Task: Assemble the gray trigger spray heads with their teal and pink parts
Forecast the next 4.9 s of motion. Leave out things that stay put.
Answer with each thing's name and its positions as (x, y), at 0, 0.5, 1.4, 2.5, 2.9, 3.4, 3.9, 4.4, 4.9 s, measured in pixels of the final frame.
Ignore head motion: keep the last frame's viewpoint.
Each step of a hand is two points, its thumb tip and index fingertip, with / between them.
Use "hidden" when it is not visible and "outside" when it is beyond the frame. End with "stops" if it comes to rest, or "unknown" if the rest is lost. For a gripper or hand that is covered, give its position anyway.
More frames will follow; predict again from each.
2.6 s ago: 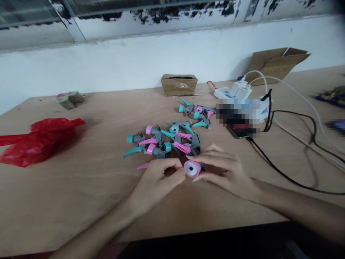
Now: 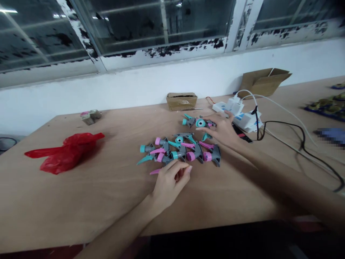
gray spray head with teal collar and trigger: (206, 127) (204, 172) (206, 184) (205, 181) (205, 175) (205, 173) (207, 171) (206, 174) (207, 176)
left hand: (189, 169)/(190, 174) (194, 172)/(194, 167) (202, 184)/(197, 178) (196, 183)/(195, 176) (193, 181)/(191, 173) (191, 173)/(196, 174) (192, 167)/(195, 171) (196, 171)/(195, 175) (192, 177)/(196, 172)
right hand: (200, 128)/(201, 121) (196, 177)/(195, 165) (199, 188)/(202, 181) (199, 180)/(199, 179) (200, 174)/(197, 171) (200, 172)/(195, 167) (201, 175)/(199, 164) (200, 182)/(197, 167) (200, 184)/(199, 169)

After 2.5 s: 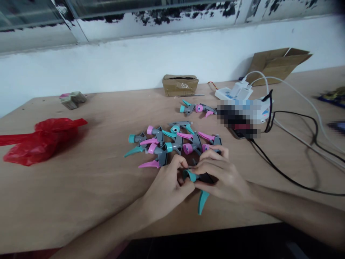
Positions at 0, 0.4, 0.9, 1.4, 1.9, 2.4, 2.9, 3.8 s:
gray spray head with teal collar and trigger: (202, 180) (202, 173) (202, 169) (204, 169) (203, 172) (204, 175) (204, 174) (218, 134)
white round gasket: hidden hidden hidden (192, 165) (194, 170) (194, 172) hidden hidden
left hand: (190, 181)/(189, 173) (187, 178)/(186, 169) (185, 169)/(191, 170) (187, 163)/(190, 168) (191, 169)/(190, 173) (186, 174)/(191, 169) (186, 172)/(190, 171) (179, 162)/(185, 159)
right hand: (194, 178)/(195, 177) (196, 171)/(192, 167) (196, 168)/(190, 162) (197, 173)/(195, 160) (195, 181)/(192, 163) (195, 183)/(195, 166) (195, 180)/(193, 167) (206, 138)/(206, 128)

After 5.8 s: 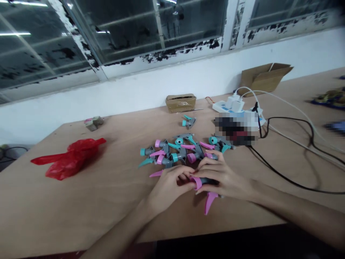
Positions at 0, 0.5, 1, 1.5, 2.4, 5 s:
gray spray head with pink collar and trigger: (205, 184) (206, 182) (206, 179) (204, 175) (203, 176) (201, 131)
left hand: (194, 186)/(196, 175) (197, 187)/(198, 176) (195, 184)/(194, 174) (187, 177)/(188, 180) (188, 173)/(187, 173) unknown
right hand: (199, 193)/(193, 180) (199, 191)/(194, 178) (197, 184)/(195, 176) (196, 180)/(194, 170) (198, 184)/(194, 168) (191, 131)/(190, 120)

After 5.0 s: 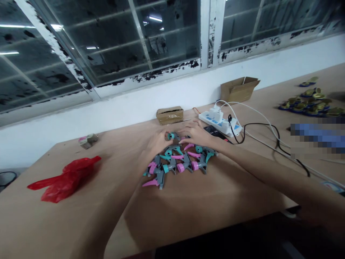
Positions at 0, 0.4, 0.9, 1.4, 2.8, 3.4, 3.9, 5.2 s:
gray spray head with teal collar and trigger: (175, 137) (197, 167) (198, 191) (192, 193) (191, 180) (193, 177) (191, 182) (193, 197)
white round gasket: hidden hidden hidden hidden (177, 177) (186, 180) (187, 185) hidden
right hand: (181, 143)/(179, 133) (195, 168)/(189, 161) (197, 189)/(194, 186) (194, 194)/(190, 192) (191, 183)/(189, 177) (190, 186)/(187, 173) (189, 192)/(185, 178) (192, 202)/(187, 194)

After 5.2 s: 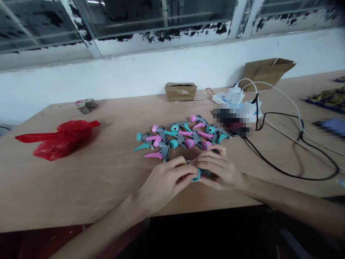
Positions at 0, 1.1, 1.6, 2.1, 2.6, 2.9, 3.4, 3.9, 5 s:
gray spray head with teal collar and trigger: (200, 173) (201, 121) stops
gray spray head with pink collar and trigger: (163, 149) (163, 150) (189, 166) (194, 167) (199, 184) (199, 181) stops
left hand: (192, 176)/(198, 178) (155, 159)/(157, 156) (184, 187)/(186, 180) (188, 161)/(187, 156) (186, 183)/(186, 173) (187, 180)/(185, 172) (187, 184)/(185, 173) (185, 180)/(189, 172) (188, 183)/(189, 172)
right hand: (197, 178)/(194, 169) (192, 142)/(191, 138) (183, 167)/(182, 157) (190, 171)/(190, 161) (193, 192)/(187, 180) (193, 190)/(187, 177) (191, 187)/(184, 173) stops

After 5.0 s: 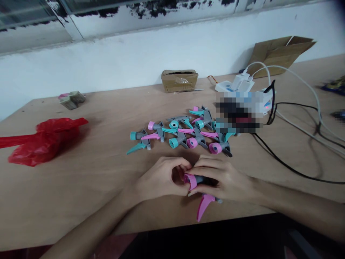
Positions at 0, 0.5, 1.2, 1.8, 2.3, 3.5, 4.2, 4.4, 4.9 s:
gray spray head with pink collar and trigger: (201, 184) (199, 186) (200, 175) (199, 176) (202, 164) (199, 173) (200, 173) (199, 173) (179, 171)
white round gasket: hidden hidden (194, 171) (191, 172) (187, 170) (193, 169) hidden hidden hidden
left hand: (192, 190)/(191, 177) (188, 188)/(192, 174) (184, 175)/(194, 170) (189, 172)/(190, 172) (180, 165)/(182, 168) (189, 174)/(193, 174) (185, 173)/(187, 171) (185, 172)/(186, 172) (153, 146)/(155, 144)
right hand: (194, 193)/(188, 177) (195, 193)/(188, 178) (197, 183)/(189, 163) (195, 184)/(188, 168) (197, 173)/(192, 157) (197, 182)/(191, 162) (195, 182)/(187, 166) (194, 180)/(187, 165) (169, 177)/(169, 167)

